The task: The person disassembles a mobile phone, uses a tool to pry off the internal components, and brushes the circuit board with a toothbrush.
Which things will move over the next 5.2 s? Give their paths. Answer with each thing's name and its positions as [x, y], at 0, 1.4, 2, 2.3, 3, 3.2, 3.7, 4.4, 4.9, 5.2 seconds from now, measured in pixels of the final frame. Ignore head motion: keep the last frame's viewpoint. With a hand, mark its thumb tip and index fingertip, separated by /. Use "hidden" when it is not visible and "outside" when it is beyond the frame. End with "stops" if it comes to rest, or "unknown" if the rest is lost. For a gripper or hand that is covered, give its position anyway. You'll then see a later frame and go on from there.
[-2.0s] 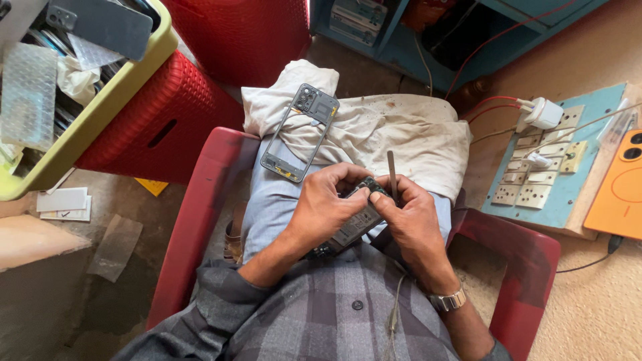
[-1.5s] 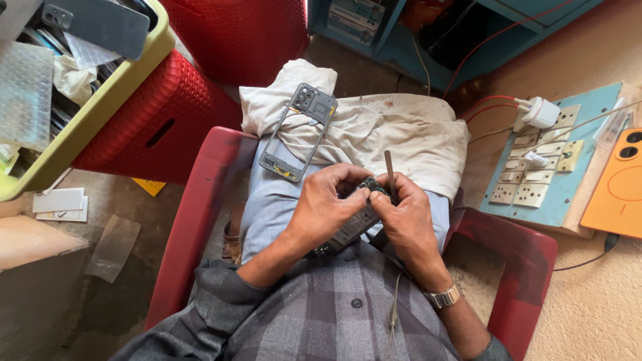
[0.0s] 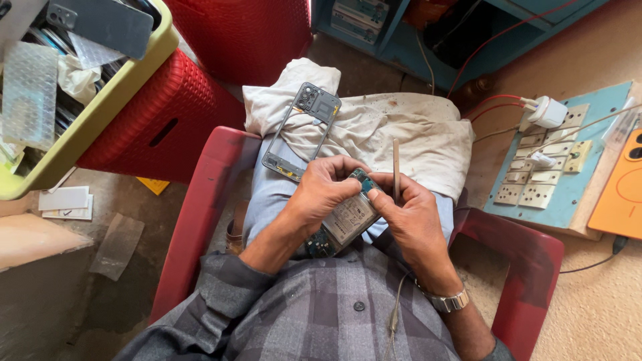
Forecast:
opened phone with exposed battery and circuit board: [347, 218] [343, 217] [340, 218] [343, 215] [340, 194] [349, 174] [349, 164] [345, 160] [349, 158] [349, 157]
metal tweezers: [396, 172] [397, 173] [394, 175] [398, 171] [411, 161] [422, 156] [414, 160] [384, 175] [403, 178] [398, 181]
left hand: [360, 183]/[367, 173] [350, 181]/[362, 178] [352, 180]/[362, 180] [358, 173]/[368, 173] [329, 177]/[340, 150] [315, 160]/[324, 133] [309, 148]/[311, 118] [331, 141]/[323, 97] [335, 141]/[326, 91] [335, 139]/[326, 90]
right hand: [370, 193]/[364, 181] [379, 190]/[371, 181] [375, 192]/[368, 184] [381, 187]/[371, 180] [394, 177]/[387, 173] [407, 168]/[401, 167] [401, 176]/[393, 175] [376, 193]/[366, 193] [383, 197]/[373, 182] [375, 200]/[369, 182]

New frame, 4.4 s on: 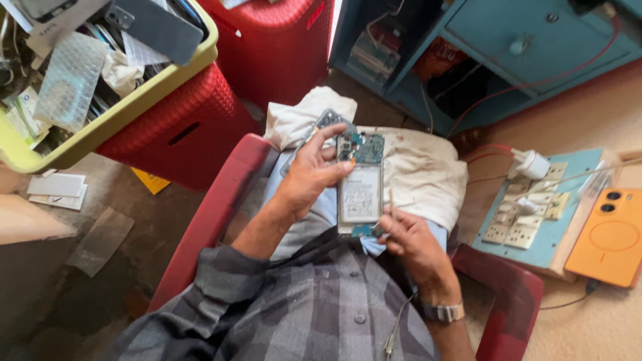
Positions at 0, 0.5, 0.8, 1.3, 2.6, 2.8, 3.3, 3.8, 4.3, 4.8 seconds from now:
opened phone with exposed battery and circuit board: [359, 185] [364, 183] [364, 182] [366, 183] [369, 227] [369, 227] [368, 231] stops
metal tweezers: [391, 204] [408, 208] [404, 210] [402, 209] [418, 190] [418, 190] [420, 194] [418, 197] [412, 200] [411, 195]
left hand: [352, 166]/[348, 127] [355, 166]/[352, 122] [356, 165]/[352, 121] [357, 168]/[355, 122] [368, 209]/[358, 161] [367, 209]/[357, 175] [367, 211]/[358, 208] [370, 219]/[363, 213] [360, 190]/[371, 178] [358, 192]/[367, 182]
right hand: [383, 219]/[372, 217] [389, 223]/[380, 209] [381, 224]/[376, 208] [382, 227]/[378, 214] [399, 200]/[398, 183] [399, 200]/[398, 183] [400, 204]/[400, 188] [399, 207]/[398, 190] stops

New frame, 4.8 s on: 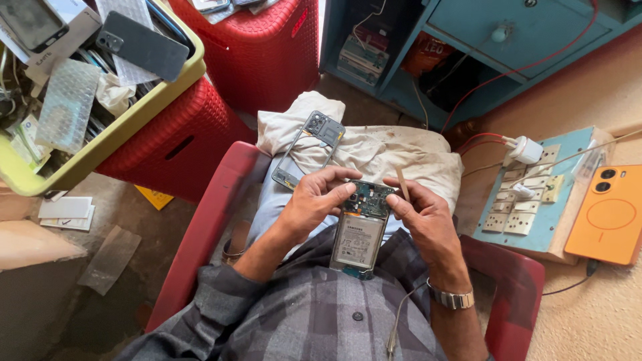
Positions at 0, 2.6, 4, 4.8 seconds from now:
opened phone with exposed battery and circuit board: [361, 229] hidden [438, 156] [464, 146]
metal tweezers: [403, 187] hidden [420, 193] hidden
left hand: [350, 187]/[359, 177] outside/[494, 324] [366, 185]/[374, 182] [376, 180]/[375, 183]
right hand: [390, 199]/[386, 183] [500, 232]/[496, 236] [401, 196]/[389, 192] [409, 192]/[398, 190]

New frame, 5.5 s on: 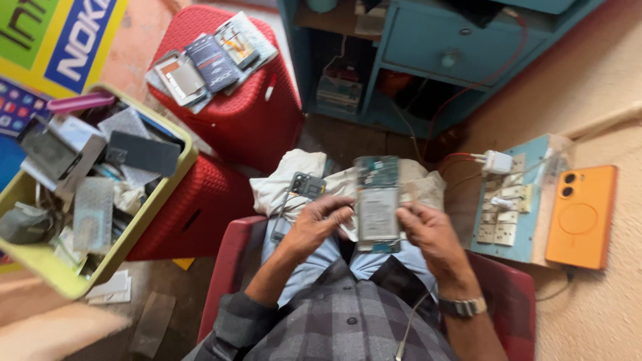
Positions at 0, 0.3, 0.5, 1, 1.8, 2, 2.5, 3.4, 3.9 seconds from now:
opened phone with exposed battery and circuit board: [378, 204] [403, 195] [403, 199] [387, 206] [401, 226] [385, 238] stops
gray phone midframe: [298, 204] [303, 210] [310, 221] [316, 223] [319, 219] [324, 221] [339, 236] [352, 226] [335, 248]
metal tweezers: hidden [443, 193] [440, 198] [425, 201] [409, 196] [404, 194] [391, 190] [423, 195] [413, 199]
left hand: [346, 212]/[352, 205] [309, 211]/[286, 183] [304, 209]/[292, 189] [299, 211]/[299, 203] [335, 210]/[351, 210] [342, 213]/[358, 213] [342, 217]/[354, 212] [353, 228]/[359, 194] [314, 208]/[339, 187]
right hand: [401, 212]/[391, 212] [431, 208]/[423, 209] [427, 212]/[418, 213] [414, 213]/[406, 213] [420, 230]/[422, 243] [426, 232]/[438, 240] [374, 200]/[369, 194] [399, 191]/[380, 188] [394, 200]/[389, 191]

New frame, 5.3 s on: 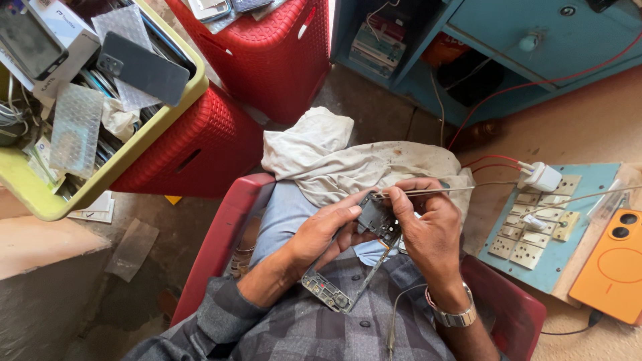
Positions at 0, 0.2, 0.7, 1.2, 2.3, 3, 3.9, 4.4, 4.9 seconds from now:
gray phone midframe: [353, 253] [353, 252] [353, 252] [354, 253] [341, 259] [342, 259] [341, 257] [360, 262] [351, 265]
metal tweezers: [431, 192] [432, 191] [431, 190] [434, 188] [434, 194] [429, 194] [426, 200] [423, 205] [437, 204]
left hand: [357, 207]/[384, 188] [354, 207]/[376, 190] stops
right hand: [394, 190]/[396, 187] [396, 190]/[398, 185] [398, 189]/[399, 185] [399, 188]/[398, 186] [393, 192]/[395, 187] [390, 193]/[396, 182] [385, 196]/[391, 185] [382, 198]/[390, 190] [394, 196]/[402, 183]

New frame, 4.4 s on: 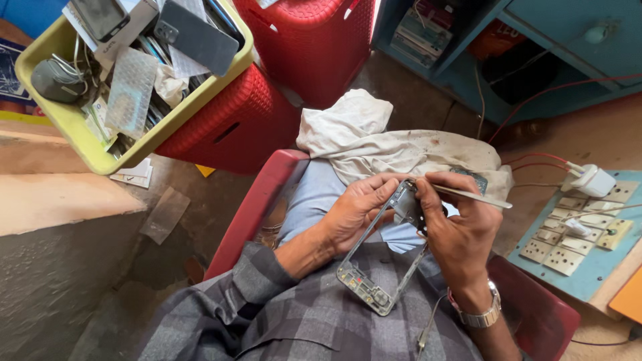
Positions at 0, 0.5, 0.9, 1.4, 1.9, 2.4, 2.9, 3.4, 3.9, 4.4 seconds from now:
gray phone midframe: [389, 247] [381, 248] [382, 248] [379, 249] [378, 251] [379, 251] [376, 250] [373, 250] [381, 246] [366, 230]
metal tweezers: [464, 194] [479, 193] [488, 186] [478, 187] [476, 181] [472, 180] [470, 175] [469, 182] [430, 191] [451, 188]
left hand: [391, 181]/[412, 181] [389, 182]/[411, 179] [387, 185]/[410, 181] [384, 185]/[410, 179] [383, 188]/[409, 181] [384, 191]/[408, 183] [383, 184]/[407, 183] [380, 181]/[402, 179] [391, 189]/[408, 179] [378, 172]/[398, 161]
right hand: [421, 183]/[430, 176] [433, 182]/[443, 170] [444, 180]/[447, 172] [432, 183]/[437, 174] [429, 180]/[433, 173] [424, 180]/[428, 175] [423, 175]/[426, 172] [420, 179]/[425, 171] [437, 167]/[418, 171] [452, 170]/[421, 157]

